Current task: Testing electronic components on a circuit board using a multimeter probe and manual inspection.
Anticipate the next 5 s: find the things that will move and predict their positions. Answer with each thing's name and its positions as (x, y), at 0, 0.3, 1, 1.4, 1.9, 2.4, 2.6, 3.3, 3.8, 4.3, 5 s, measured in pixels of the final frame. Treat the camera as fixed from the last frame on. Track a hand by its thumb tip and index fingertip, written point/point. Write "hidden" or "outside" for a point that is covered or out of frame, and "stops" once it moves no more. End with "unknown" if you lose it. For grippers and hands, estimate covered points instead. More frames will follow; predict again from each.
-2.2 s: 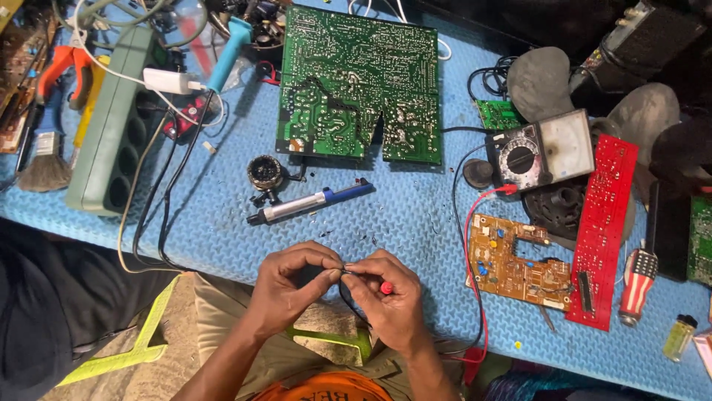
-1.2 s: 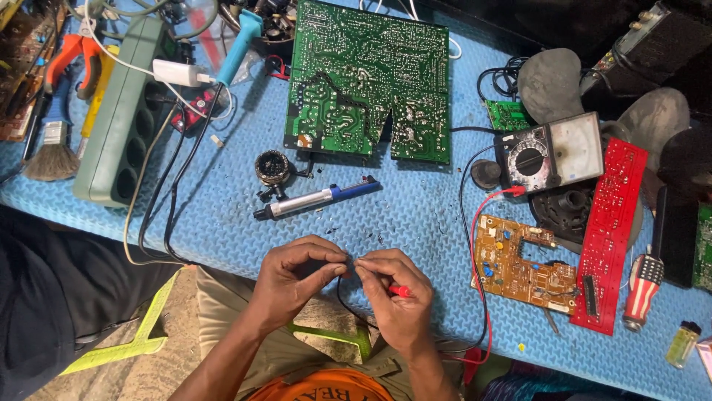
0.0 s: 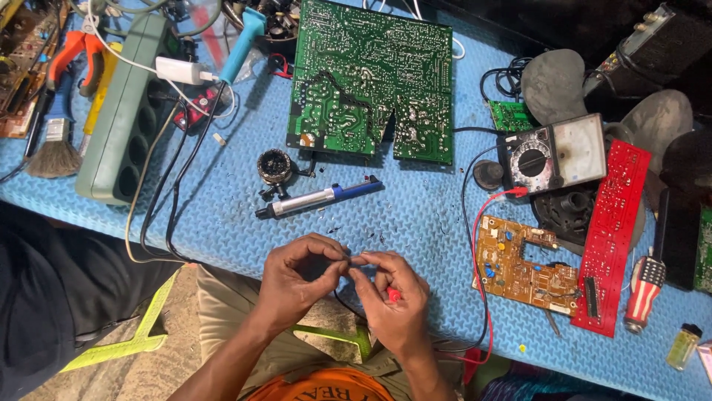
red multimeter probe: (393, 294) (364, 271) (346, 269) (343, 266) (339, 259) (372, 284) (367, 284) (382, 248) (338, 241) (364, 270) (356, 274)
black multimeter probe: (320, 267) (308, 253) (306, 254) (304, 254) (303, 254) (315, 264) (313, 266) (291, 252) (292, 254) (307, 262) (309, 262)
tiny electronic component: (348, 260) (335, 246) (331, 248) (331, 249) (328, 250) (343, 263) (345, 267) hidden hidden hidden hidden
left hand: (343, 265)/(342, 261) (327, 251)/(325, 246) (327, 253)/(323, 249) (326, 255)/(320, 251) (322, 256)/(316, 255) (336, 267)/(333, 263) (339, 269)/(336, 265) (301, 246)/(303, 232) (302, 247)/(306, 237) (327, 258)/(333, 251) (328, 259)/(335, 254)
right hand: (355, 274)/(361, 258) (371, 279)/(350, 251) (345, 277)/(342, 258) (342, 275)/(337, 253) (344, 272)/(336, 249) (349, 274)/(352, 266) (347, 277)/(349, 274) (375, 246)/(376, 237) (341, 240)/(333, 235) (349, 259)/(347, 253) (345, 262)/(344, 252)

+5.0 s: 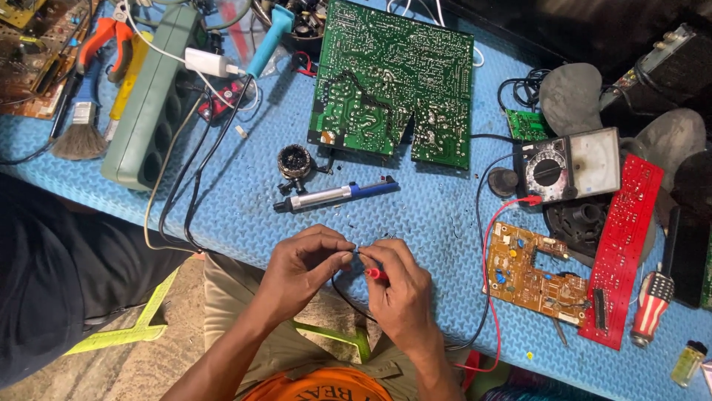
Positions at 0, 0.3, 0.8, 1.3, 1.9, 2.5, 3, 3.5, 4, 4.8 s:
red multimeter probe: (375, 273) (374, 271) (374, 270) (379, 272) (362, 260) (372, 265) (381, 269) (392, 283) (393, 295) (397, 292)
tiny electronic component: (356, 251) (355, 249) (355, 250) (351, 251) (347, 249) (344, 249) (345, 252) (359, 266) (363, 264) (357, 261)
left hand: (348, 256)/(354, 252) (347, 256)/(354, 252) (349, 257)/(355, 254) (348, 253)/(350, 257) (341, 249)/(346, 255) (338, 251)/(339, 255) (343, 254)/(344, 257) (354, 267)/(357, 272) (355, 263)/(360, 265) (350, 263)/(360, 258)
right hand: (365, 260)/(364, 251) (366, 259)/(363, 249) (367, 259)/(363, 249) (357, 262)/(361, 246) (362, 265)/(356, 242) (365, 265)/(358, 244) (356, 276)/(370, 245) (363, 276)/(365, 266) (367, 277)/(373, 278) (363, 272)/(371, 263)

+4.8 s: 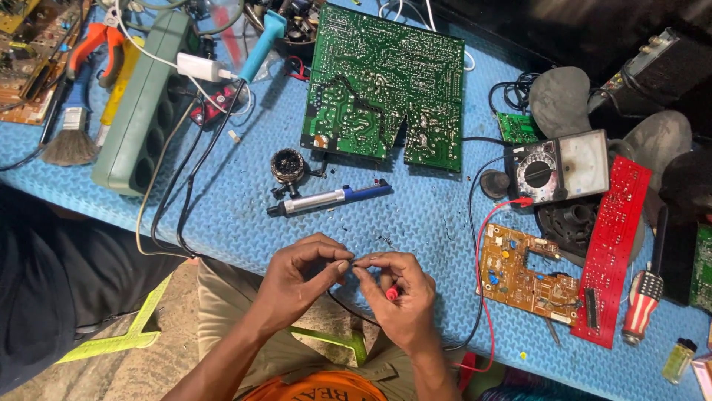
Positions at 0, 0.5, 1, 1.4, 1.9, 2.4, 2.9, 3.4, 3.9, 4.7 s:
red multimeter probe: (392, 293) (390, 293) (372, 274) (353, 265) (363, 274) (373, 284) (404, 256) (405, 244) (348, 237) (378, 257)
black multimeter probe: (323, 268) (325, 269) (314, 263) (313, 261) (314, 260) (321, 268) (322, 253) (316, 250) stops
tiny electronic component: (352, 263) (355, 264) (343, 255) (341, 252) (340, 252) (349, 263) hidden hidden hidden hidden
left hand: (344, 265)/(355, 260) (348, 267)/(353, 267) (339, 256)/(342, 261) (336, 255)/(341, 259) (333, 255)/(338, 257) (338, 264)/(342, 265) (328, 247)/(331, 247) (330, 240)/(332, 241) (332, 244)/(334, 240) (333, 252)/(336, 239)
right hand: (357, 274)/(366, 265) (359, 273)/(365, 264) (374, 279)/(359, 257) (358, 272)/(348, 256) (355, 272)/(346, 253) (359, 274)/(362, 264) (405, 252)/(403, 251) (400, 243)/(399, 237) (352, 244)/(348, 234) (349, 251)/(352, 245)

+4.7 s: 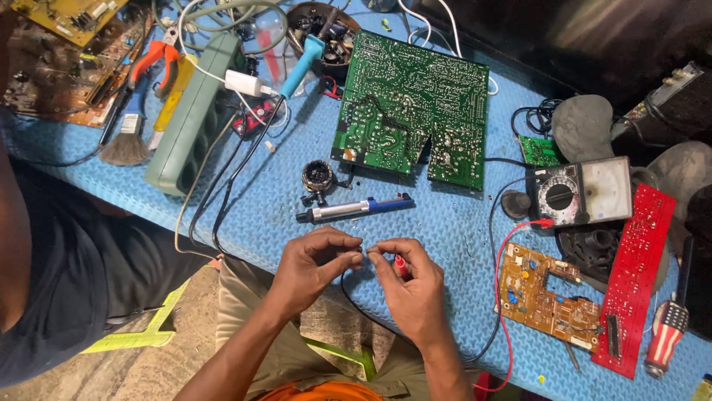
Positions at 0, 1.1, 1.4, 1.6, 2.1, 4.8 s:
red multimeter probe: (400, 265) (410, 268) (381, 261) (393, 277) hidden hidden
left hand: (358, 258)/(361, 246) (357, 255)/(360, 258) (356, 253)/(357, 257) (356, 253)/(359, 254) (354, 256)/(357, 254) (311, 241)/(357, 257)
right hand: (374, 258)/(376, 253) (377, 258)/(383, 255) (388, 267)/(373, 246) (377, 268)/(369, 245) (381, 263)/(373, 246) (384, 369)/(390, 369)

